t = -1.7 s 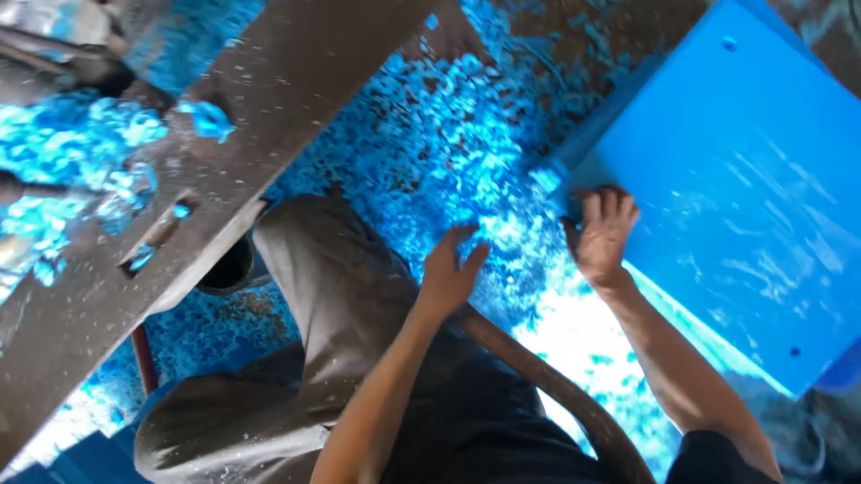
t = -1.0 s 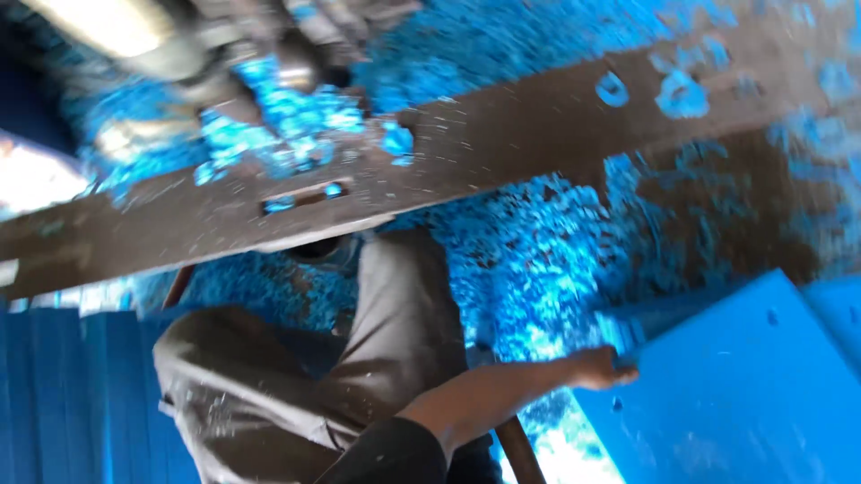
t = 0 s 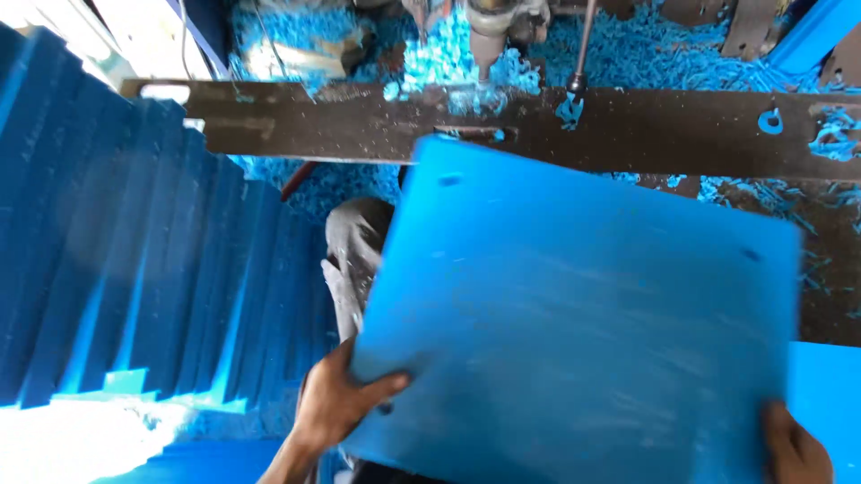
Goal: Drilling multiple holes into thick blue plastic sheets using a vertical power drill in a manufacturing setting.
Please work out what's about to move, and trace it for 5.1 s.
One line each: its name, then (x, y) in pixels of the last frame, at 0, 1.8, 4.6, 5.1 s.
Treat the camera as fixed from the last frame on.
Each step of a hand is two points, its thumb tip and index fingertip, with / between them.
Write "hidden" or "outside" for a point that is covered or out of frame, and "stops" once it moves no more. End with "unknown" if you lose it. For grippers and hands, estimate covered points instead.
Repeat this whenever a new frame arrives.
thick blue plastic sheet with corner holes: (576, 323) (424, 261) (407, 238) (405, 252)
left hand: (405, 386)/(385, 349) (285, 355)/(285, 325) (392, 117)/(378, 101) (399, 115)/(398, 118)

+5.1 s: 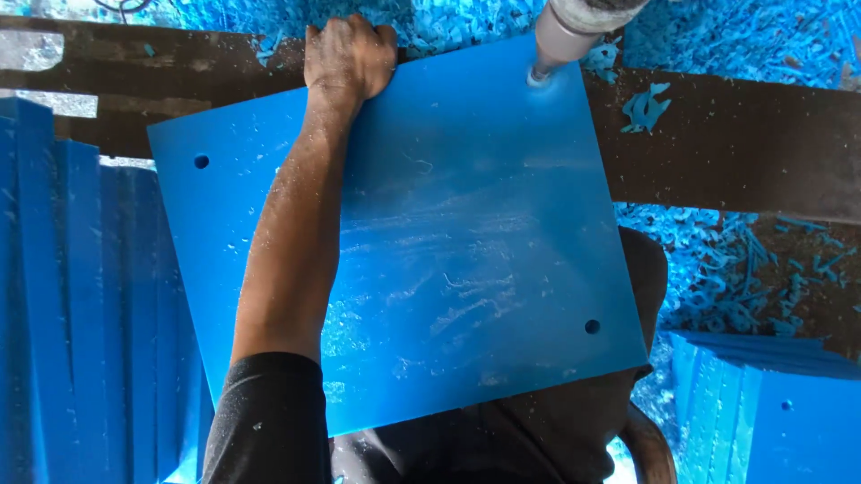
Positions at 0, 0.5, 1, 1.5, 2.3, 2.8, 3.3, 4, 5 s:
metal drill feed lever with black knob: hidden (853, 140) (841, 49) (854, 5) (848, 14) (841, 17) (836, 18) (816, 17) (800, 10)
left hand: (380, 35)/(376, 34) (382, 24)/(362, 34) (378, 19)/(358, 43) (377, 23)/(361, 47) (380, 25)/(362, 49) (380, 27)/(363, 45) (381, 26)/(364, 45) (380, 26)/(374, 31) (378, 20)/(360, 23)

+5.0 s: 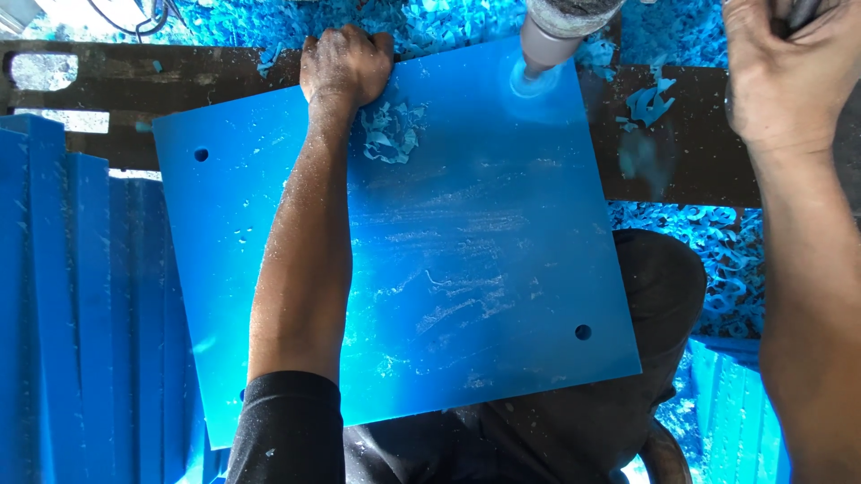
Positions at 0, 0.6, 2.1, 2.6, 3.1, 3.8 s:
metal drill feed lever with black knob: (802, 13) (796, 17) (764, 18) hidden hidden hidden
right hand: (745, 13)/(758, 50) (739, 15)/(744, 45) (736, 11)/(741, 44) (741, 10)/(732, 40) (745, 4)/(736, 28) (734, 3)/(736, 32)

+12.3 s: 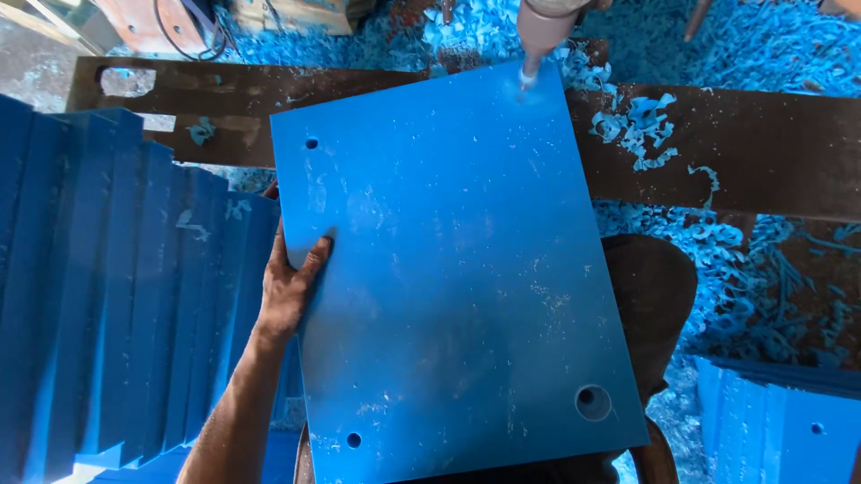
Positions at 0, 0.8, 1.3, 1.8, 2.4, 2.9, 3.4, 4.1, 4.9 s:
thick blue plastic sheet with corner holes: (451, 276) (453, 269) (461, 285) stops
left hand: (328, 247)/(293, 208) (334, 231)/(315, 208) (441, 83)/(419, 91) (438, 83)/(427, 99) (438, 89)/(427, 104) (438, 88)/(423, 109) stops

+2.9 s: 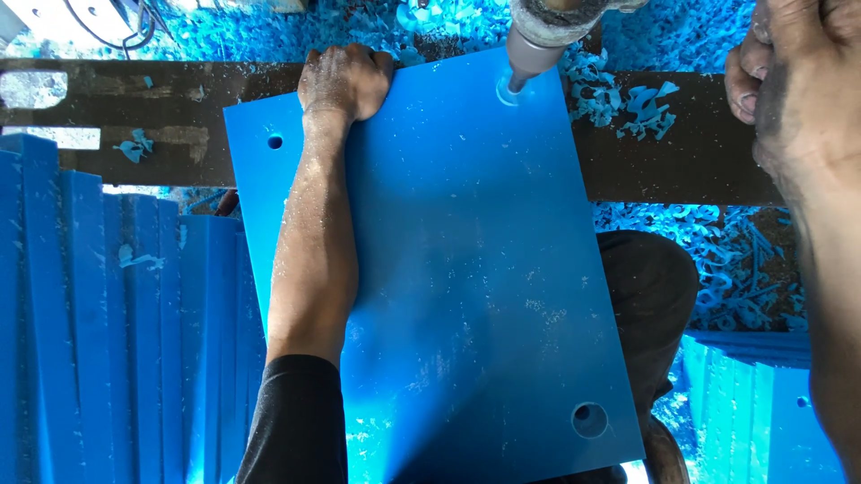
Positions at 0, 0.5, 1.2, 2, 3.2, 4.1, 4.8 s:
metal drill feed lever with black knob: hidden hidden hidden (794, 12) (790, 14) (776, 14) (764, 15)
left hand: (377, 51)/(362, 77) (376, 49)/(361, 77) (376, 52)/(363, 78) (376, 51)/(363, 81) (372, 62)/(363, 73) (377, 64)/(366, 71) (372, 83)/(375, 76)
right hand: outside/(770, 47) outside/(757, 42) outside/(754, 47) outside/(737, 27) outside/(731, 41) outside/(722, 41) outside/(712, 46)

